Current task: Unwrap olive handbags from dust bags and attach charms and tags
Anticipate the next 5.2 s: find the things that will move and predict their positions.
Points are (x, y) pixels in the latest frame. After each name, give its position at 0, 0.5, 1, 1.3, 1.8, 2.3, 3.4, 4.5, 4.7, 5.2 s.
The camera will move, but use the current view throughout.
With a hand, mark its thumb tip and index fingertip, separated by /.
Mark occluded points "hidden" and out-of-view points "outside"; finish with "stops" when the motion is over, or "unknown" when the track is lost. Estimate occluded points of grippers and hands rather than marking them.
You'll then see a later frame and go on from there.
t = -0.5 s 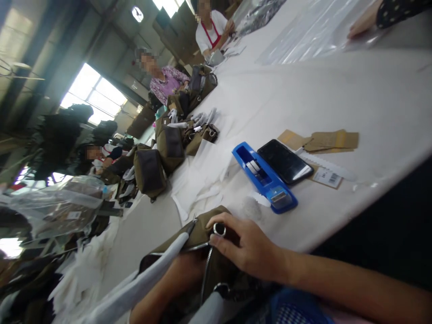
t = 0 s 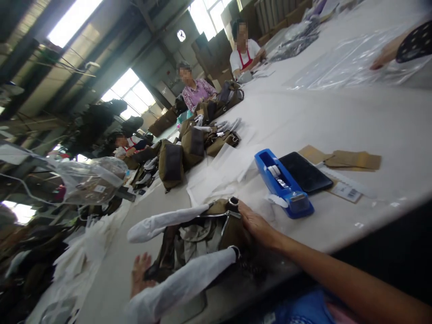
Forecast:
olive handbag with white-wrapped handles: (199, 257) (199, 255) (202, 269) (203, 264) (199, 265) (199, 255) (206, 257) (212, 255) (210, 246) (203, 253)
leopard-print bag charm: hidden (252, 253) (252, 260) (255, 255) (256, 258) hidden (253, 245) (255, 241) (247, 228) (242, 222)
right hand: (236, 211)/(227, 200) (240, 195)/(230, 193) (220, 197)/(222, 200) (226, 196)/(226, 200) (220, 196)/(222, 200) (219, 192)/(224, 200) (236, 180)/(238, 188) (249, 209)/(243, 200) (241, 195)/(231, 198) (244, 229)/(245, 211)

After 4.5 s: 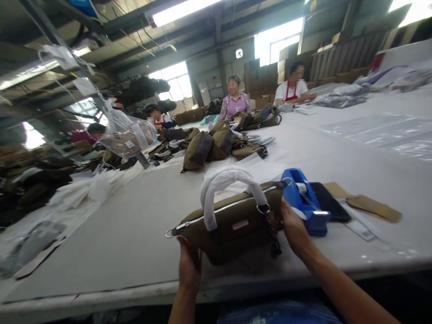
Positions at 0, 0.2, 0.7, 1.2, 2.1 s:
olive handbag with white-wrapped handles: (231, 227) (230, 220) (230, 218) (241, 215) (242, 228)
leopard-print bag charm: (273, 229) (268, 218) (271, 209) (278, 220) (278, 220)
left hand: (179, 233)/(192, 223) (190, 224)/(200, 217) (216, 250)/(218, 241) (227, 192)/(226, 176) (223, 198)/(218, 195)
right hand: (281, 200)/(268, 197) (276, 188)/(258, 192) (269, 215)/(273, 203) (281, 211)/(282, 198) (270, 199)/(259, 197)

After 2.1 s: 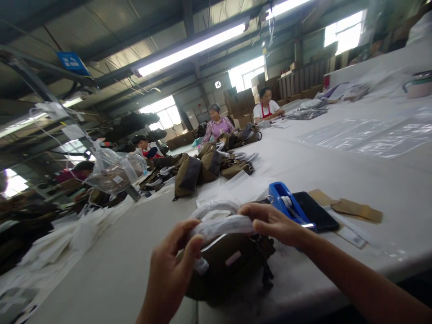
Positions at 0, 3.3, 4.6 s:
olive handbag with white-wrapped handles: (226, 261) (217, 269) (215, 273)
white serrated paper strip: hidden (212, 217) (198, 214)
left hand: (200, 232)/(197, 229) (195, 223)/(183, 206) (188, 215)/(189, 205)
right hand: (244, 226)/(238, 223) (210, 232)/(207, 234) (192, 215)/(195, 229)

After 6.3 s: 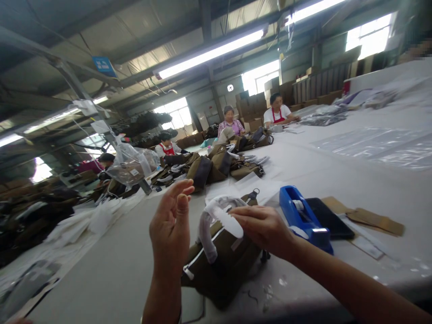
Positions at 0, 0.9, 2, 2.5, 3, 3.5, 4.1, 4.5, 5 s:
olive handbag with white-wrapped handles: (226, 257) (217, 244) stops
white serrated paper strip: (228, 222) (219, 227) stops
thin clear plastic loop fastener: hidden (279, 242) (281, 253) (285, 270) (277, 268) (289, 271) (265, 238) (266, 239) (263, 229)
left hand: (186, 196)/(188, 183) (218, 226)/(215, 207) (276, 272)/(281, 253) (278, 276)/(281, 280) (273, 272)/(278, 274) (280, 277)/(286, 284) (256, 250)/(258, 243) (260, 247)/(253, 242) (260, 249)/(252, 243)
right hand: (240, 225)/(227, 223) (291, 249)/(284, 252) (283, 265)/(283, 272) (289, 256)/(294, 265) (284, 269)/(274, 263) (305, 266)/(299, 265) (271, 237)/(267, 240) (272, 239)/(266, 240) (273, 229)/(263, 228)

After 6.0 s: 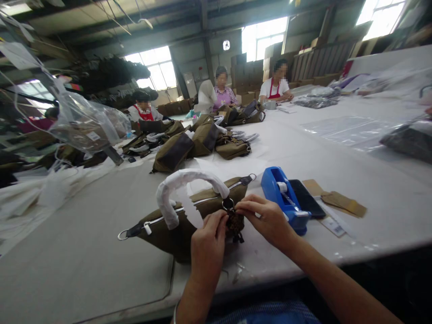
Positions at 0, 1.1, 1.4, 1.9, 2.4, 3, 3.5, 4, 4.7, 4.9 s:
leopard-print bag charm: (234, 225) (231, 229) (232, 231) (234, 232) (243, 249) (244, 221) (244, 221) (244, 221) hidden hidden
thin clear plastic loop fastener: (233, 212) (235, 216) (235, 215) (234, 215) (231, 215) (232, 208) (242, 211) (251, 211) (247, 218) (246, 218)
left hand: (224, 218)/(228, 215) (230, 222)/(226, 218) (231, 223)/(226, 216) (230, 223)/(226, 216) (226, 218)/(227, 216) (206, 217)/(206, 217) (227, 219)/(225, 212) (236, 223)/(245, 218) (244, 224)/(243, 210) (243, 223)/(242, 209)
right hand: (240, 210)/(234, 210) (240, 217)/(237, 217) (241, 217)/(235, 215) (240, 218)/(233, 219) (238, 215)/(231, 215) (250, 211)/(240, 205) (267, 220)/(261, 207) (265, 210)/(260, 205) (252, 216)/(251, 213) (250, 218)/(249, 216)

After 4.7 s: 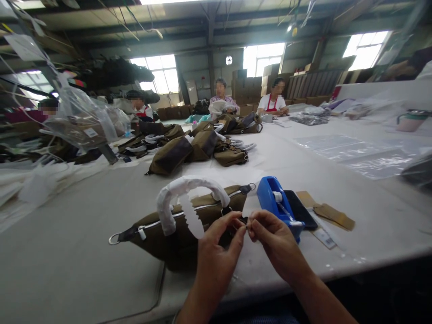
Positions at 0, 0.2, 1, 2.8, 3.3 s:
left hand: (243, 229)/(242, 215) (241, 229)/(240, 215) (239, 232)/(239, 224) unknown
right hand: (250, 222)/(249, 219) (248, 223)/(247, 222) (242, 230)/(241, 231) (265, 158)/(265, 159) (263, 147)/(263, 149)

